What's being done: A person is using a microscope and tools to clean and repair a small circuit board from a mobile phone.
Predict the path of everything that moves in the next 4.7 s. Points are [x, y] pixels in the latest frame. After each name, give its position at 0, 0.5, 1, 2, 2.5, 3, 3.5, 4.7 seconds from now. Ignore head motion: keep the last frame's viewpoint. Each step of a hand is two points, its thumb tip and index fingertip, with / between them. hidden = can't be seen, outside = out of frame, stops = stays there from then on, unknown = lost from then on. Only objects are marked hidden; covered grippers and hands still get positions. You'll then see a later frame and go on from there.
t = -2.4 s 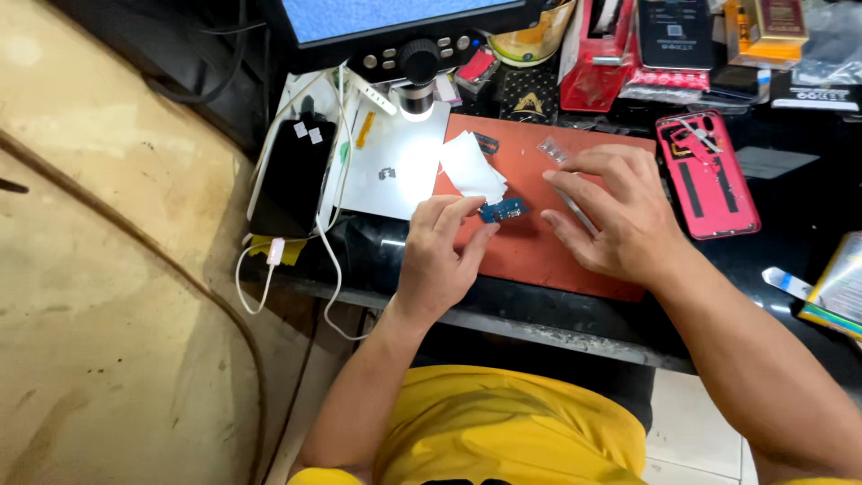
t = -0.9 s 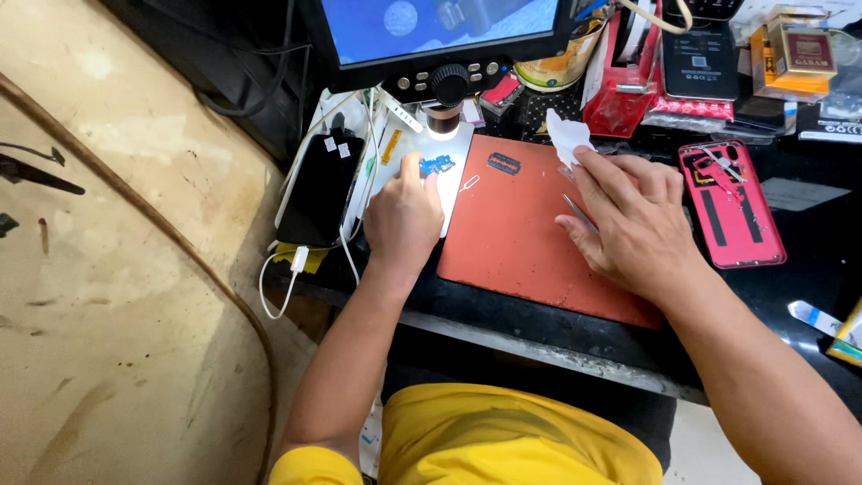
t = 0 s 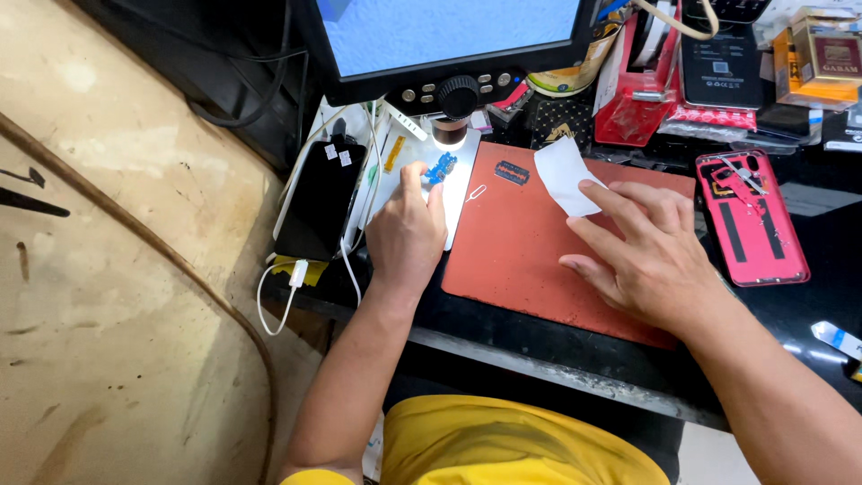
small blue circuit board: [440, 168] [443, 178] [452, 180] [449, 176] [450, 175] [451, 176] [451, 175] [468, 172]
left hand: [437, 190]/[424, 172] [453, 197]/[428, 189] [460, 203]/[458, 196] [499, 227]/[465, 187] [498, 224]/[467, 185] [495, 223]/[469, 186] [495, 220]/[462, 181] [478, 215]/[462, 182]
right hand: [562, 257]/[575, 226] [584, 238]/[577, 238] [561, 257]/[578, 247] [560, 260]/[570, 242] [560, 259]/[568, 243] [558, 258]/[566, 242] [559, 255]/[563, 242] [595, 185]/[597, 164]

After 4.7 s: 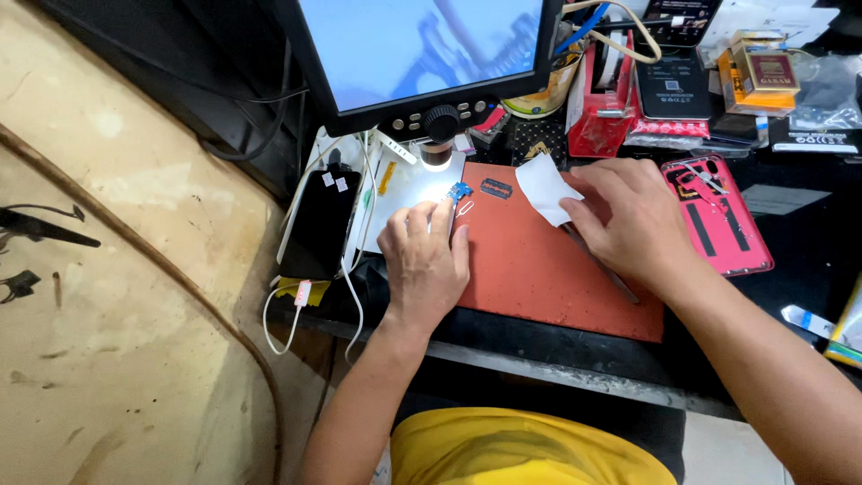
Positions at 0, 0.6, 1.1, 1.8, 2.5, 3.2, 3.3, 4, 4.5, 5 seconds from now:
small blue circuit board: [458, 193] [461, 196] [465, 200] [534, 247] [526, 258] [497, 268] [499, 268] [491, 265] [489, 263] [439, 221]
white cleaning wipe: [547, 189] [536, 190] [526, 203] stops
blue toothbrush: [582, 30] [582, 30] [582, 30] [582, 30] [597, 27] [682, 205] [617, 258] [563, 283] [568, 282] [620, 231]
left hand: [470, 231]/[453, 201] [457, 212]/[439, 192] [469, 208]/[462, 195] [531, 245]/[527, 231] [513, 252]/[507, 242] [476, 257]/[470, 254] [477, 259]/[468, 258] [471, 257]/[462, 257] [472, 255]/[463, 253] [430, 211]/[423, 203]
right hand: [572, 198]/[572, 179] [544, 204]/[540, 188] [591, 257]/[592, 241] outside [621, 20]/outside [652, 192]/[681, 167] [588, 249]/[594, 232] [544, 270]/[543, 265] [549, 270]/[550, 264] [580, 216]/[585, 209]

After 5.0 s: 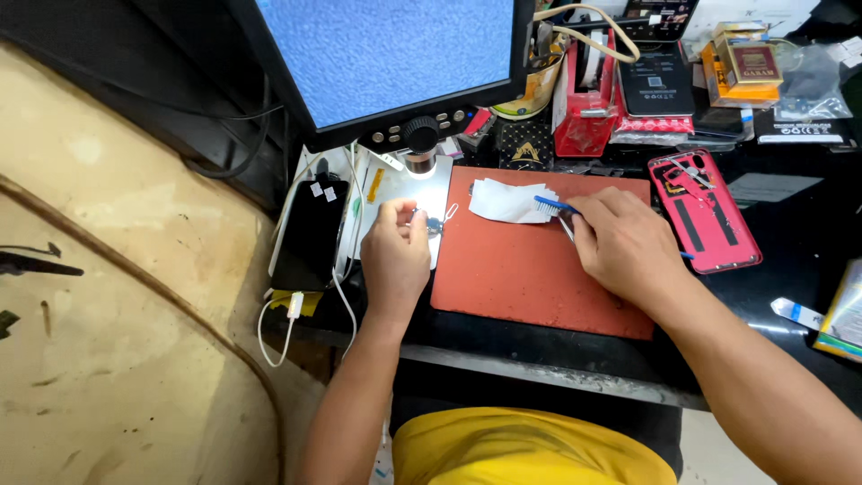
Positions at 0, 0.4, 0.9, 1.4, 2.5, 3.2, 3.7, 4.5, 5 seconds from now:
small blue circuit board: [430, 225] [427, 218] [430, 207] [427, 205] [426, 202] [426, 203] [426, 203] [423, 207] [415, 206]
blue toothbrush: [609, 226] [604, 209] [614, 201] stops
left hand: [420, 216]/[413, 207] [420, 212]/[411, 204] [438, 218]/[420, 203] [436, 216]/[420, 198] [436, 212]/[412, 189] [436, 211]/[413, 191] [436, 212]/[413, 192] [430, 210]/[411, 201] [415, 209]/[401, 194]
right hand: [569, 214]/[574, 206] [585, 205]/[585, 182] [596, 201]/[600, 180] [588, 208]/[586, 185] [594, 207]/[592, 176] stops

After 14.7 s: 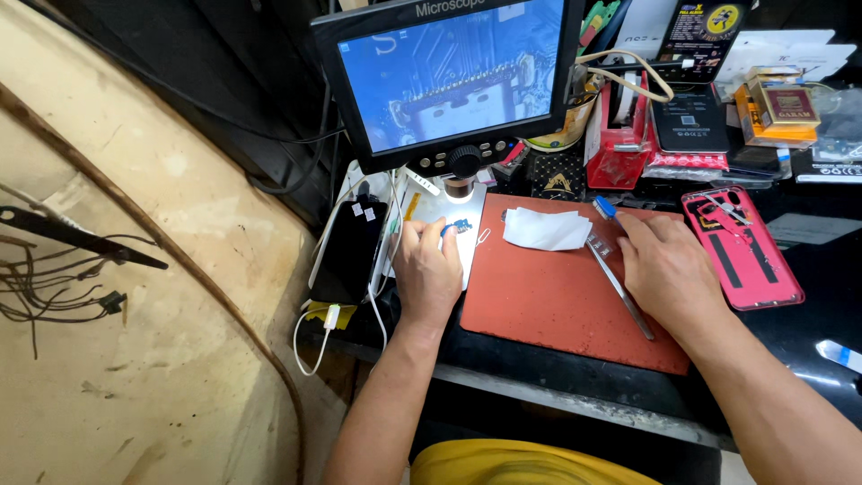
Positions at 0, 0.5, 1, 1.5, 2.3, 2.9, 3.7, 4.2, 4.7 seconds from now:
small blue circuit board: [455, 228] [455, 227] [454, 228] [454, 228] [453, 228] [454, 229] [529, 253] [549, 278] [543, 290]
blue toothbrush: [638, 237] [638, 237] [638, 237] [637, 237] [637, 237] [640, 240] [658, 260] stops
left hand: [451, 231]/[445, 219] [450, 231]/[445, 220] [452, 233]/[445, 221] [452, 233]/[444, 220] [453, 233]/[444, 221] [448, 234]/[444, 228] [525, 266]/[514, 264] [551, 294]/[545, 290] [539, 300]/[524, 284]
right hand: [625, 242]/[621, 211] [624, 243]/[621, 211] [626, 241]/[622, 210] [625, 243]/[621, 211] [625, 243]/[621, 211] [625, 242]/[622, 213] [581, 262]/[585, 236] [569, 290]/[562, 273] [563, 301]/[557, 287]

